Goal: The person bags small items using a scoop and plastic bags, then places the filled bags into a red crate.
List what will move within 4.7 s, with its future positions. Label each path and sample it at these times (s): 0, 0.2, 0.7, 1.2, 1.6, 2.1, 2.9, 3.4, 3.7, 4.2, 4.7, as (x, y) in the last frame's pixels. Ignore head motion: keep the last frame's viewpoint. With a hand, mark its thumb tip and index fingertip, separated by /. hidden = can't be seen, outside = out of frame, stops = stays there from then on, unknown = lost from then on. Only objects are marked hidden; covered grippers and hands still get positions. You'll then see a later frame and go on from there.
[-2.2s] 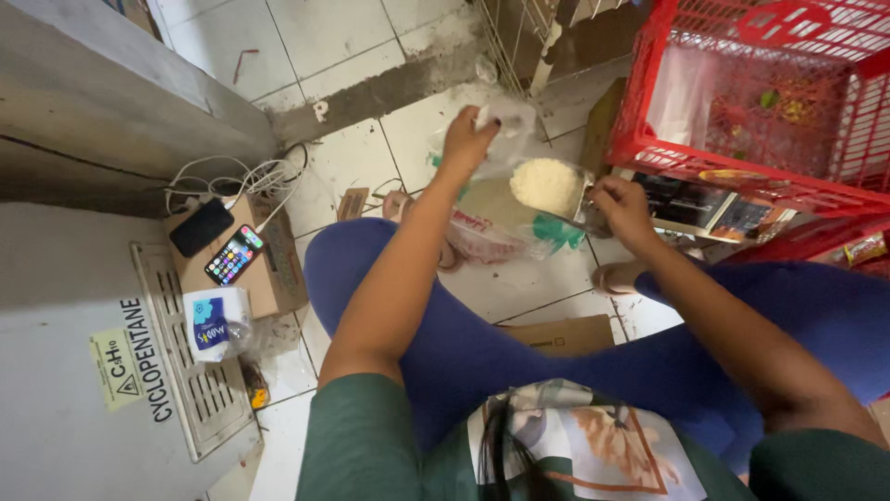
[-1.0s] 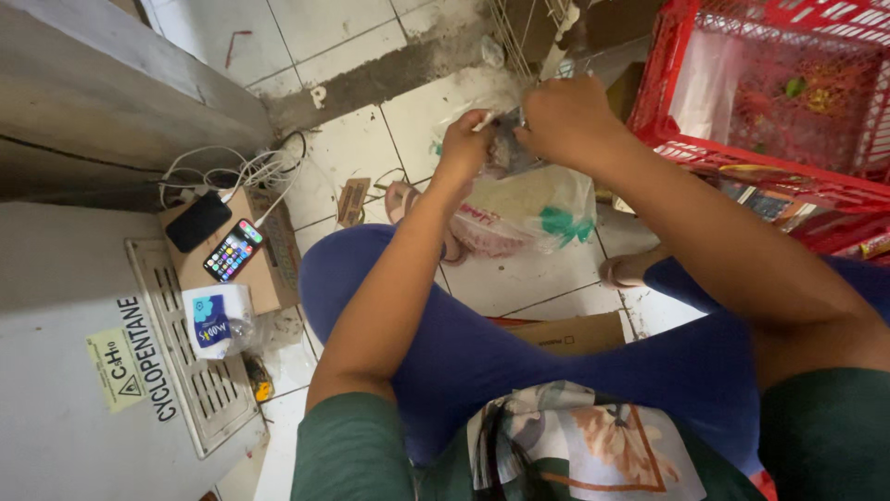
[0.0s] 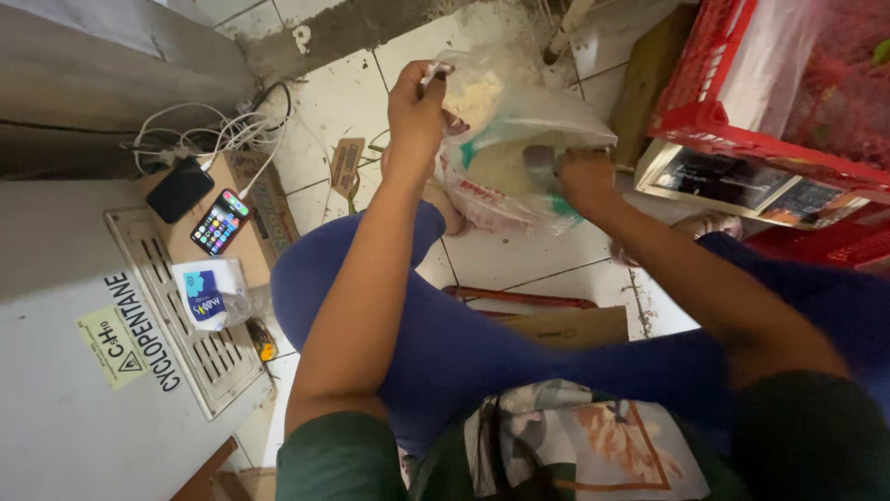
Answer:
metal scoop: (542, 164) (530, 171) (505, 186) (521, 183) (551, 171) (530, 148) (552, 157) (525, 173) (512, 180) (497, 189) (536, 169)
small clear plastic bag for rice: (473, 97) (468, 92) (478, 89) (492, 101) (497, 113) (520, 137) (477, 141) (444, 82) (452, 64) (464, 73) (487, 105)
left hand: (440, 79)/(445, 69) (432, 82)/(438, 73) (446, 87)/(452, 81) (468, 84)/(474, 78) (482, 75)/(491, 72) (513, 98)/(518, 97) (440, 101)/(449, 92) (409, 65)/(430, 64) (422, 57)/(437, 49) (435, 61)/(450, 55) (471, 63)/(483, 56)
right hand: (561, 167)/(570, 163) (552, 155)/(559, 147) (494, 189)/(497, 188) (555, 177)/(552, 185) (593, 166)/(589, 171) (541, 151)/(563, 143) (575, 158)/(606, 152) (562, 149)/(568, 151) (523, 150)/(526, 139) (509, 183)/(515, 188) (572, 166)/(570, 177)

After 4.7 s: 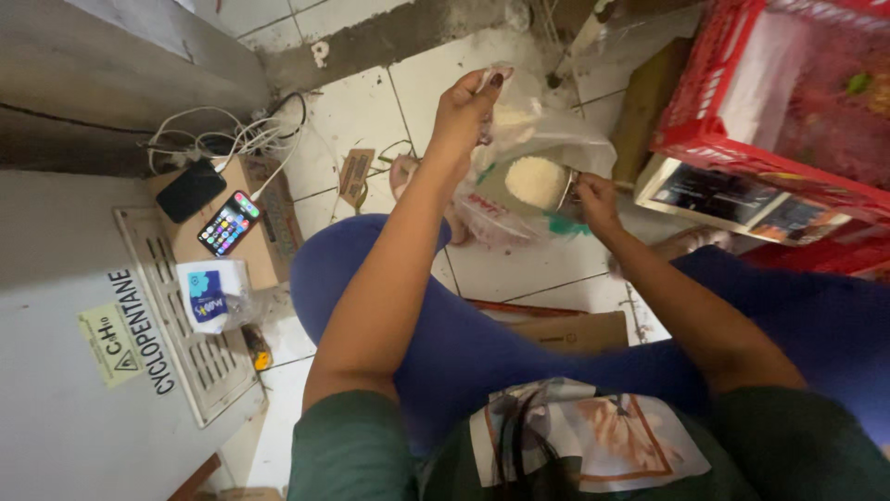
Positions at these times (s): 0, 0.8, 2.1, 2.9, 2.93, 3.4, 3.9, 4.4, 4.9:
metal scoop: (542, 185) (541, 132) (582, 220) (568, 196) (570, 195) (563, 197) (856, 201) outside outside
small clear plastic bag for rice: (515, 114) (530, 130) (456, 66) (472, 81) stops
red plastic crate: (800, 95) (800, 95) (800, 95) (800, 95) (800, 95) (800, 95) outside outside outside
left hand: (498, 76)/(507, 72) (531, 102)/(551, 77) outside (430, 96)/(434, 88) (433, 98)/(432, 90) (562, 99)/(545, 74) (631, 85)/(637, 82) (857, 74)/(871, 48) outside
right hand: (577, 183)/(575, 194) (559, 122)/(575, 115) (611, 233)/(616, 229) (588, 224)/(584, 216) (584, 223)/(581, 213) (568, 227)/(567, 211) (873, 228)/(876, 227) outside outside

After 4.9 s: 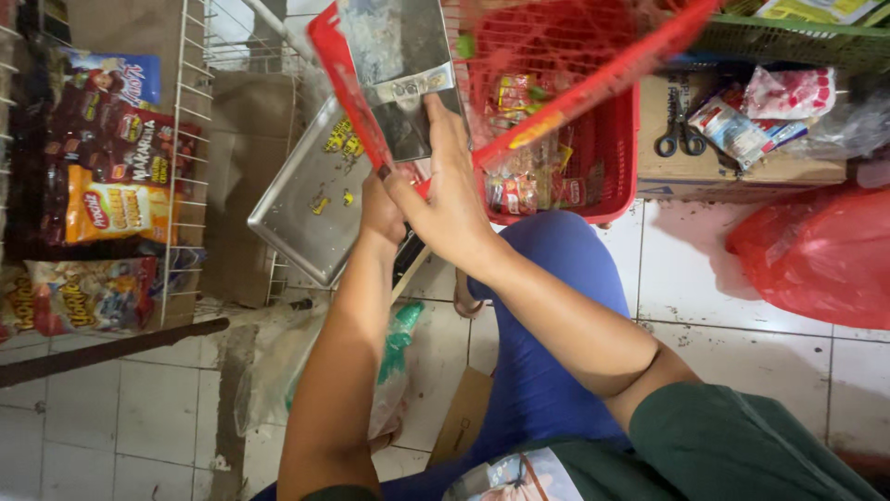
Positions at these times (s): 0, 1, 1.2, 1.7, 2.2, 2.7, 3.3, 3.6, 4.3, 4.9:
metal scoop: (399, 63) (487, 58) (468, 82) (371, 146) (282, 308) (325, 334) (333, 330) (366, 340) (382, 346) (394, 351)
red plastic crate: (515, 70) (568, 103) (664, 128) (459, 203) stops
large rice sack with green and red print: (382, 365) (382, 365) (382, 365) (382, 365) (360, 354) (386, 345) (371, 330) (371, 340) (367, 335) (362, 331)
left hand: (405, 162)/(411, 141) (419, 162)/(426, 152) (488, 157)/(476, 146) (405, 297)/(398, 284) (321, 382)/(299, 392) (352, 386)/(351, 397) (325, 373)/(329, 362) (329, 389)/(329, 394) (313, 387)/(306, 388) (312, 378)/(282, 385)
right hand: (392, 175)/(430, 91) (440, 145)/(475, 80) (453, 134)/(485, 74) (385, 175)/(368, 164) (294, 324)/(289, 317) (316, 340)/(318, 326) (320, 339)/(325, 323) (357, 346)/(361, 333) (376, 346)/(372, 343) (370, 341)/(377, 343)

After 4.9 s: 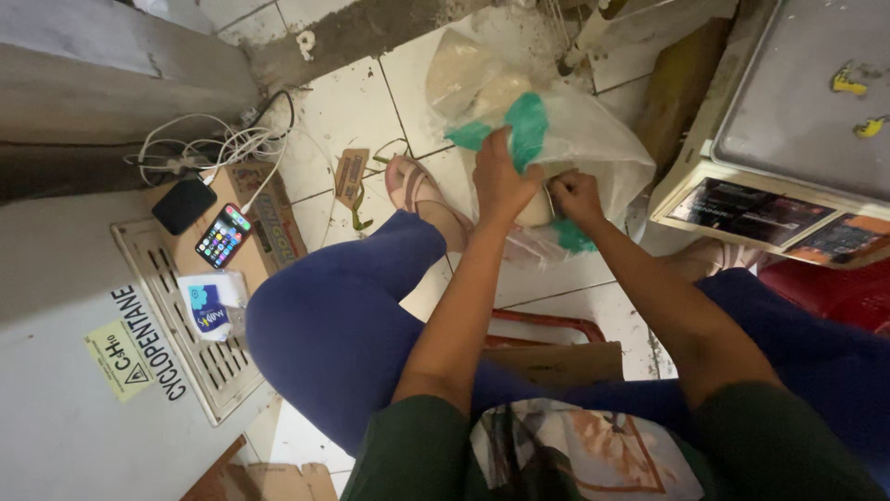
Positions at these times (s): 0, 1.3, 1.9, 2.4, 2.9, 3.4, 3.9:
metal scoop: (537, 203) (612, 167) (632, 175) (671, 147) (550, 199) (553, 187) (553, 187)
small clear plastic bag for rice: (459, 77) (497, 201) (583, 243) (535, 197) (445, 128) (459, 55) (445, 91)
large rice sack with green and red print: (563, 167) (543, 182) stops
left hand: (533, 166)/(505, 128) (494, 129)/(512, 115) (604, 171)/(620, 165) (501, 144)/(514, 118) (381, 59)/(396, 35) (413, 66)/(413, 53) (403, 35)/(410, 35)
right hand: (556, 184)/(553, 190) (672, 193)/(683, 188) (630, 228)/(645, 218) (735, 175)/(751, 164) (583, 217)/(595, 209) (604, 275)/(611, 247) (594, 269)/(602, 244)

